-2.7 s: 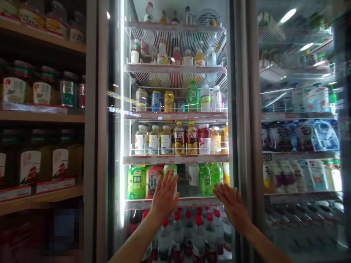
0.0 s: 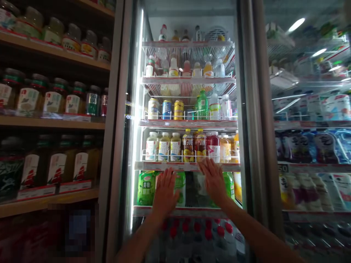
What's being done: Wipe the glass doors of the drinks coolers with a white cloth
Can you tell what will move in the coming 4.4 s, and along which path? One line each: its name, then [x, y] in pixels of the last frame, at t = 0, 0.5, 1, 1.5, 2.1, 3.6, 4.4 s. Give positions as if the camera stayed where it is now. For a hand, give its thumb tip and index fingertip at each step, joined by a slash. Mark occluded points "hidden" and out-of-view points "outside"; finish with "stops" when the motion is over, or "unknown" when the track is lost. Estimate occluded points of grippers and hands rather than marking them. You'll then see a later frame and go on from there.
white cleaning cloth: [204, 165] [205, 168] [198, 168] [180, 162] [183, 164] [164, 159] [167, 166]
left hand: [176, 188]/[176, 172] [204, 167]/[204, 158] [198, 172]/[201, 161] [188, 166]/[184, 153] [182, 173]/[184, 159] [173, 166]/[168, 154] [170, 176]/[169, 164]
right hand: [210, 173]/[205, 158] [217, 170]/[220, 155] [225, 167]/[228, 155] [225, 168]/[226, 156] [225, 169]/[227, 156] [223, 167]/[227, 156] [222, 168]/[227, 156]

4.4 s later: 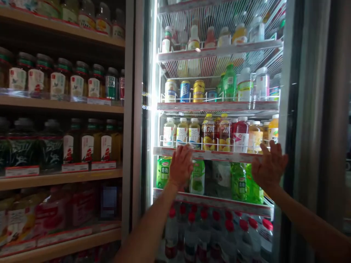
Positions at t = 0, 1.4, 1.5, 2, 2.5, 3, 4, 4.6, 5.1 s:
white cleaning cloth: [186, 152] [189, 158] [168, 154] [161, 152] [180, 159] [181, 158] [199, 146] [172, 134] [168, 132]
left hand: [189, 162]/[189, 149] [192, 168]/[193, 155] [177, 164]/[176, 151] [171, 160]/[166, 147] [182, 171]/[183, 159] [185, 168]/[184, 156] [201, 155]/[204, 143] [183, 142]/[178, 130] [178, 139]/[173, 128]

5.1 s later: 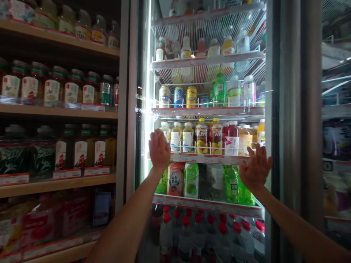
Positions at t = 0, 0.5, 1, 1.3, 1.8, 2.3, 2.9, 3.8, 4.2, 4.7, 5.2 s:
white cleaning cloth: [161, 137] [175, 136] [180, 133] [189, 131] [184, 131] [178, 132] [189, 134] [168, 131] [156, 133] [163, 135] [197, 142]
left hand: [171, 143]/[166, 132] [180, 144]/[179, 132] [185, 142]/[185, 130] [193, 141]/[193, 129] [191, 141]/[189, 128] [186, 140]/[183, 128] [194, 144]/[193, 132] [179, 140]/[176, 128] [168, 139]/[160, 127] [175, 144]/[170, 131] [203, 149]/[196, 134]

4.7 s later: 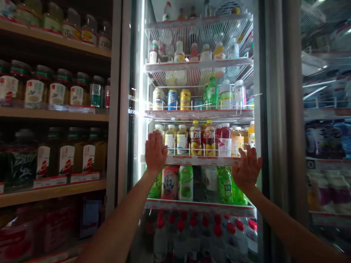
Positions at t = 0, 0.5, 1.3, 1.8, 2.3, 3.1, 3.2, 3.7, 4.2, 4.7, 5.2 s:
white cleaning cloth: [157, 138] [191, 145] [227, 129] [214, 133] [210, 137] [262, 149] [236, 151] [232, 155] [254, 169] [260, 178] [258, 178]
left hand: [169, 147]/[164, 134] [197, 152]/[189, 137] [178, 164]/[172, 149] stops
right hand: [234, 161]/[240, 148] [233, 161]/[239, 148] [225, 141]/[222, 131] [215, 149]/[210, 137] [211, 154]/[207, 142] [243, 161]/[248, 147] [224, 168]/[226, 153] [221, 175]/[222, 159] [236, 186]/[239, 171] [242, 194]/[246, 178] [239, 194]/[243, 179]

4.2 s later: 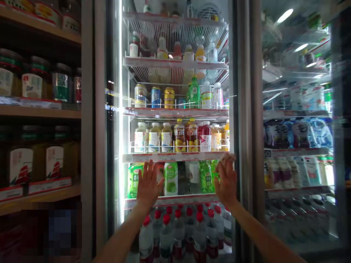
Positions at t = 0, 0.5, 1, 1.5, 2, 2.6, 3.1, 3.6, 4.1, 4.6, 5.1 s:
white cleaning cloth: [228, 161] [233, 168] [231, 168] [216, 169] [229, 177] [215, 196] [203, 197] [157, 218] [123, 231] [144, 223] [188, 183]
left hand: [163, 178]/[157, 163] [165, 180]/[156, 165] [165, 190]/[158, 174] [163, 197]/[157, 181] [165, 199]/[159, 182] [168, 206]/[163, 189] [159, 220]/[157, 202] [128, 226]/[124, 207] [97, 241]/[93, 220] [104, 231]/[99, 212] [162, 211]/[161, 193]
right hand: [215, 177]/[217, 163] [219, 183]/[222, 169] [217, 184]/[220, 170] [206, 185]/[206, 171] [216, 194]/[217, 180] [212, 216]/[210, 199] [203, 220]/[199, 203] [172, 229]/[157, 218] [132, 244]/[117, 233] [158, 238]/[141, 229] [190, 209]/[183, 193]

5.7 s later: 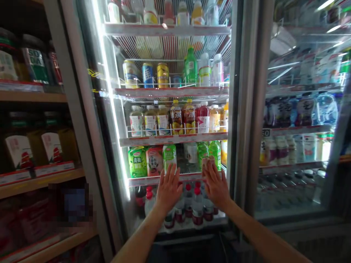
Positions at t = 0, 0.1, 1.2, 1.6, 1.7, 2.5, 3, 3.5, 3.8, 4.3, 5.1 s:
white cleaning cloth: [208, 164] [216, 180] [231, 139] [233, 137] [227, 129] [221, 138] [214, 133] [234, 127] [181, 137] [163, 131] [104, 135]
left hand: [179, 184]/[179, 169] [181, 184]/[182, 169] [173, 172]/[170, 158] [165, 164]/[161, 151] [165, 162]/[161, 149] [163, 162]/[159, 149] [158, 162]/[154, 148] [157, 160]/[153, 148] [151, 159]/[146, 146] [128, 159]/[119, 147] [105, 158]/[93, 144]
right hand: [208, 185]/[204, 170] [214, 191]/[210, 177] [221, 159]/[224, 146] [221, 154]/[224, 140] [215, 150]/[217, 136] [210, 156]/[210, 143] [209, 148]/[213, 133] [214, 141]/[219, 127] [186, 151]/[180, 137] [164, 149]/[158, 135] [118, 149]/[98, 135]

